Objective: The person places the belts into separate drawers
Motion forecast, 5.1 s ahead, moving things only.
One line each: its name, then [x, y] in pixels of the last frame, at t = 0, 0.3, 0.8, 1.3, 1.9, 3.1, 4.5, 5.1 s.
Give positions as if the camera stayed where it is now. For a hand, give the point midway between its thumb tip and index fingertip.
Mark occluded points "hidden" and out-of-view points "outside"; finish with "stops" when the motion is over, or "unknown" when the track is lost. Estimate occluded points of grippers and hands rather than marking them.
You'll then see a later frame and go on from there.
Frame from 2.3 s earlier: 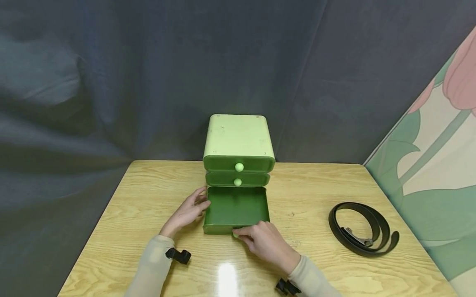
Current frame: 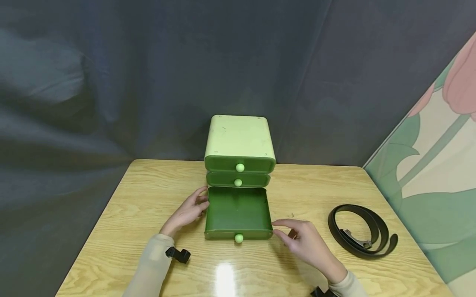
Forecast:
coiled black belt: [360, 232] [360, 232] [360, 232] [360, 232] [360, 232] [356, 226] [347, 224] [337, 220]
right hand: [278, 229] [294, 230] [313, 225] [341, 222] [352, 231] [351, 240] [346, 238] [339, 236]

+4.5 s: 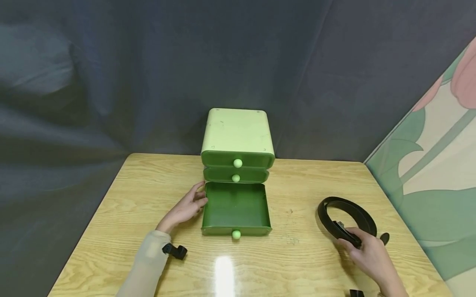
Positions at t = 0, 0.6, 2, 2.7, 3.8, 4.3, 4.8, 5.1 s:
coiled black belt: [347, 222] [337, 218] [312, 214] [296, 211] [253, 211] [240, 212] [236, 211] [237, 210]
right hand: [345, 236] [339, 234] [317, 232] [304, 231] [264, 231] [252, 233] [247, 229] [248, 224]

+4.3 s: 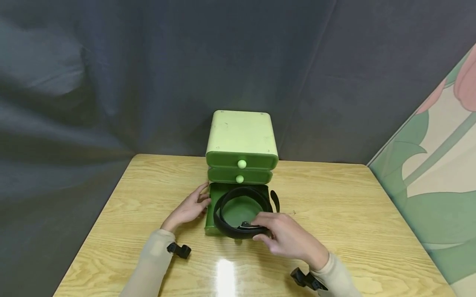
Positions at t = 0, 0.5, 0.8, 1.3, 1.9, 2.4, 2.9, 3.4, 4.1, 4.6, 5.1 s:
coiled black belt: [244, 212] [240, 211] [241, 210] [241, 208] [242, 206] stops
right hand: [255, 233] [250, 229] [251, 225] [251, 221] [251, 220] [251, 219] [250, 217] [250, 220] stops

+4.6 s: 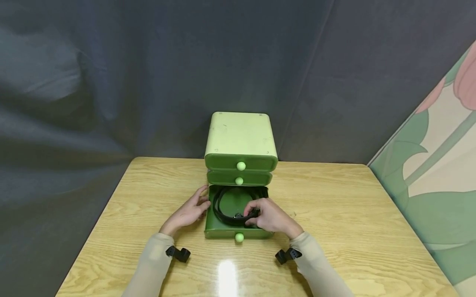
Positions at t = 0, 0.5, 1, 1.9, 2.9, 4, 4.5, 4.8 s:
right hand: [249, 222] [249, 226] [247, 222] [248, 219] [243, 244] [242, 241] stops

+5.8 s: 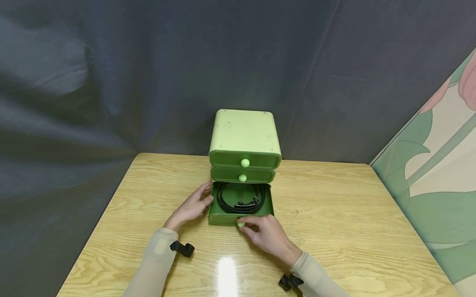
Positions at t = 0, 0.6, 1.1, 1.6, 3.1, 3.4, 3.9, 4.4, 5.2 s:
green drawer with round knob: [241, 204] [241, 202] [240, 200] [240, 199] [241, 197] [240, 196] [240, 195] [241, 194] [242, 192]
right hand: [244, 226] [243, 222] [242, 218] [243, 216] [243, 209] [243, 207] [244, 204] [244, 202] [245, 198]

